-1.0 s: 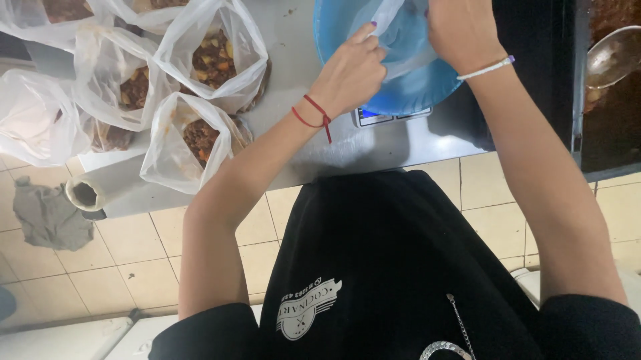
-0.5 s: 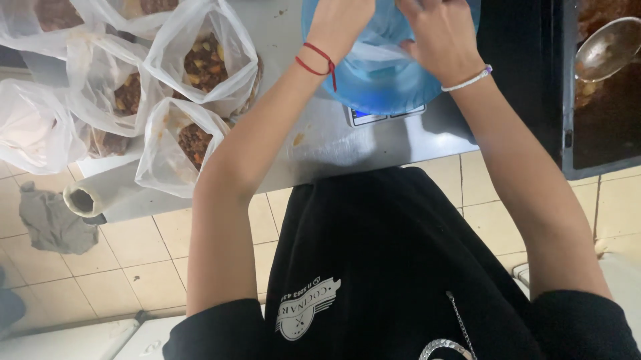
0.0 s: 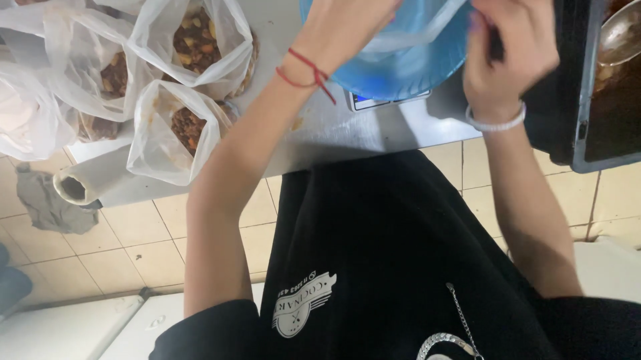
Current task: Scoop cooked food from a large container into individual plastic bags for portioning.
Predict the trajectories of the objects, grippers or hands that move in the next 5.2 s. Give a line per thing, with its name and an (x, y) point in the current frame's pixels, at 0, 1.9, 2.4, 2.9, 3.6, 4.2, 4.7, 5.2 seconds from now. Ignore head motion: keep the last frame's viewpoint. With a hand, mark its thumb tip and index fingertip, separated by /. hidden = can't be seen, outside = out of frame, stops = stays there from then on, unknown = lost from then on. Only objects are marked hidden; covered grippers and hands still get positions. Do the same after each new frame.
empty translucent plastic bag: (413, 20) outside outside stops
metal ladle: (622, 35) hidden hidden hidden hidden hidden (578, 50) hidden
left hand: (385, 17)/(382, 10) (349, 36)/(356, 23) (327, 41)/(330, 29) (323, 31)/(327, 19) (322, 35)/(325, 24) (322, 35)/(327, 21) (329, 28)/(334, 15) (318, 36)/(324, 24)

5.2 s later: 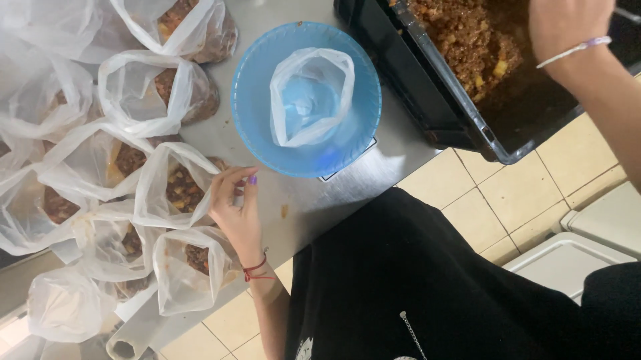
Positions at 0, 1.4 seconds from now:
left hand: (250, 179)/(250, 170) (286, 126)/(282, 114)

